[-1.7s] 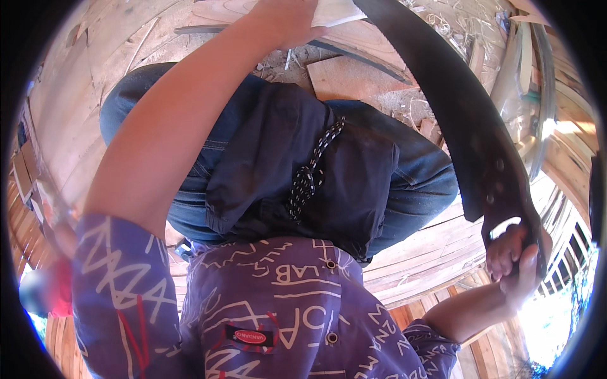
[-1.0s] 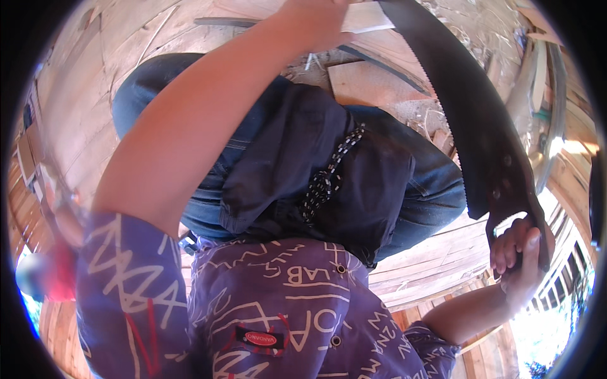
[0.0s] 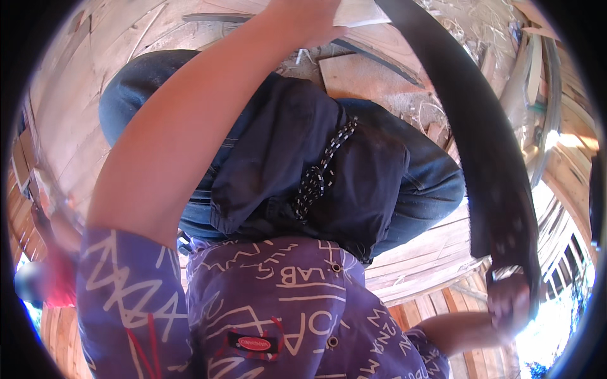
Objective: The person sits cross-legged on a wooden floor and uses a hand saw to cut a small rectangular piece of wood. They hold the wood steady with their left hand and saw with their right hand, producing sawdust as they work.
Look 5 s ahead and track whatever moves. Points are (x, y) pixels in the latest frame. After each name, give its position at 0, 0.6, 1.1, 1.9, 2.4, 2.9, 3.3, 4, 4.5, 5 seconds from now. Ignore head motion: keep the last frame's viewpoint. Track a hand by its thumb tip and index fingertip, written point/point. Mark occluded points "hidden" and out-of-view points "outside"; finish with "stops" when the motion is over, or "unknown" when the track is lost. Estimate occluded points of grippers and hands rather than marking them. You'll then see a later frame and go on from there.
hand saw with dark blade: (479, 123) (473, 118) (471, 139) (474, 157) (473, 150) (459, 91) (476, 123) (485, 141) stops
small pale rectangular piece of wood: (353, 13) (343, 8) (338, 9) (340, 10) (340, 7) (330, 6) (336, 6) (348, 10) (344, 9) (341, 7)
right hand: (526, 279)/(514, 285) (528, 260)/(518, 264) (499, 292)/(497, 287) (498, 284)/(494, 282) (499, 284)/(500, 278) (505, 211)/(498, 228) (514, 245)/(505, 254) (525, 275)/(514, 267) (522, 289)/(520, 260) (520, 301)/(517, 274)

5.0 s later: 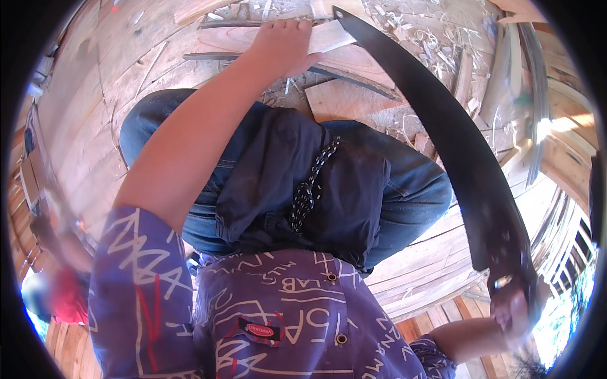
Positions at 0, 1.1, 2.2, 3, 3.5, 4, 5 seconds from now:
hand saw with dark blade: (455, 142) (436, 111) (421, 94) (423, 102) (425, 101) (442, 119) (435, 114)
right hand: (514, 288)/(509, 263) (498, 226)/(492, 224) (482, 183)/(481, 190) (480, 196)/(479, 203) (485, 192)/(481, 205) (495, 236)/(486, 235) (495, 217)/(488, 224)

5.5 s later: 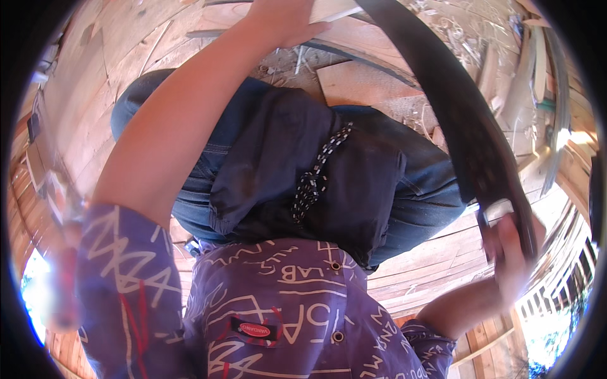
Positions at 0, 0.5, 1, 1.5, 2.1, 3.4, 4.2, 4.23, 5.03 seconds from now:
hand saw with dark blade: (455, 100) (480, 128) (452, 96) (439, 88) (465, 118) (457, 101) (466, 98) (465, 102) (445, 174)
left hand: (327, 25)/outside (327, 25)/outside (326, 25)/outside (328, 23)/outside (327, 27)/outside (327, 21)/outside (323, 19)/outside (324, 20)/outside (316, 38)/(297, 6)
right hand: (509, 218)/(502, 221) (525, 265)/(519, 247) (502, 204)/(501, 202) (487, 199)/(484, 205) (509, 239)/(501, 225) (509, 204)/(502, 211) (525, 206)/(516, 204) (525, 214)/(517, 208) (458, 276)/(447, 284)

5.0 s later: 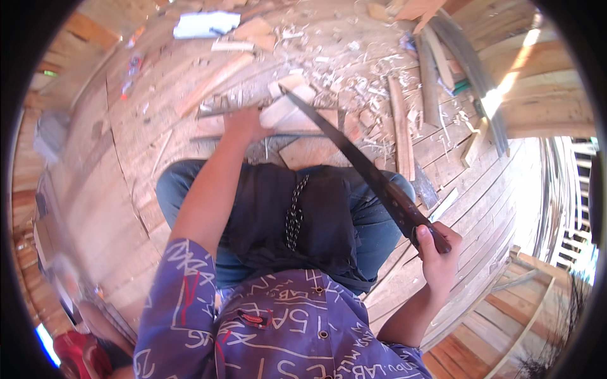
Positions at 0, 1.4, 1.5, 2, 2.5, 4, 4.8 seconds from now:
hand saw with dark blade: (366, 169) (389, 178) (402, 185) (399, 148) (340, 126) (303, 100) (318, 110)
left hand: (273, 130)/(256, 110) (270, 130)/(255, 107) (271, 131)/(255, 109) (272, 125)/(253, 115) (271, 129)/(250, 106) (278, 128)/(258, 114) (272, 115)/(254, 106)
right hand: (418, 226)/(421, 241) (432, 219)/(431, 222) (448, 228)/(444, 229) (420, 207)/(420, 214) (369, 173)/(373, 177) (346, 134)/(354, 144) (366, 148)/(379, 160)

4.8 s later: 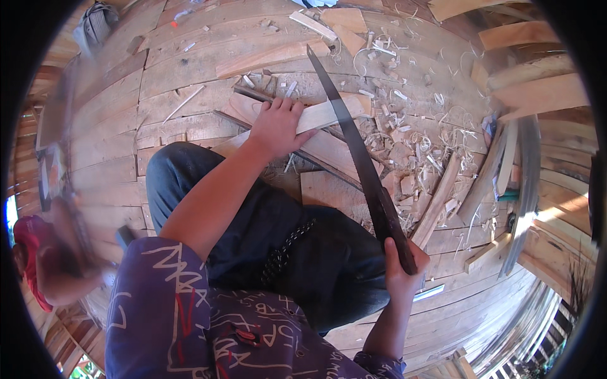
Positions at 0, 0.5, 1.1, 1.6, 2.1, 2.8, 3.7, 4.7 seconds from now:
hand saw with dark blade: (362, 163) (366, 167) (368, 162) (368, 159) (371, 159) (362, 140) (370, 150) (380, 160)
small pale rectangular piece of wood: (312, 117) (309, 112) (309, 111) (309, 112) (306, 108) (309, 106) (304, 103) (303, 102)
left hand: (313, 131)/(298, 109) (310, 125)/(295, 103) (312, 124)/(296, 104) (312, 125)/(298, 101) (310, 121)/(294, 97) (311, 119)/(294, 97) (305, 116)/(288, 96) (305, 114)/(288, 93)
right hand: (386, 237)/(390, 254) (396, 243)/(399, 258) (396, 241)/(397, 251) (402, 237)/(403, 248) (404, 233)/(404, 244) (395, 199)/(396, 216) (408, 219)/(409, 233) (422, 240)/(424, 254)

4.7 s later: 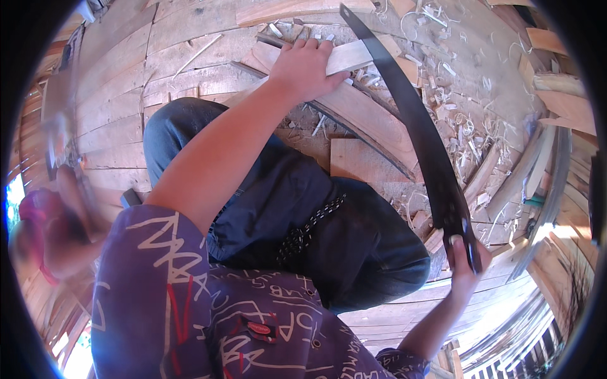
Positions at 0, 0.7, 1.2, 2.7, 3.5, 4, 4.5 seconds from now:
hand saw with dark blade: (425, 138) (413, 104) (436, 158) (425, 152) (419, 122) (415, 113) (422, 127)
small pale rectangular piece of wood: (342, 59) (344, 57) (343, 57) (335, 49) (337, 53) (343, 57) (346, 59)
left hand: (344, 73)/(324, 46) (345, 72)/(325, 45) (346, 71)/(325, 43) (339, 66)/(314, 38) (341, 68)/(320, 40) (346, 71)/(325, 47) (348, 75)/(329, 48)
right hand: (456, 239)/(455, 253) (447, 177)/(447, 193) (470, 262)/(464, 273) (459, 249)/(454, 260) (461, 205)/(457, 223) (452, 190)/(448, 206) (459, 213)/(455, 232)

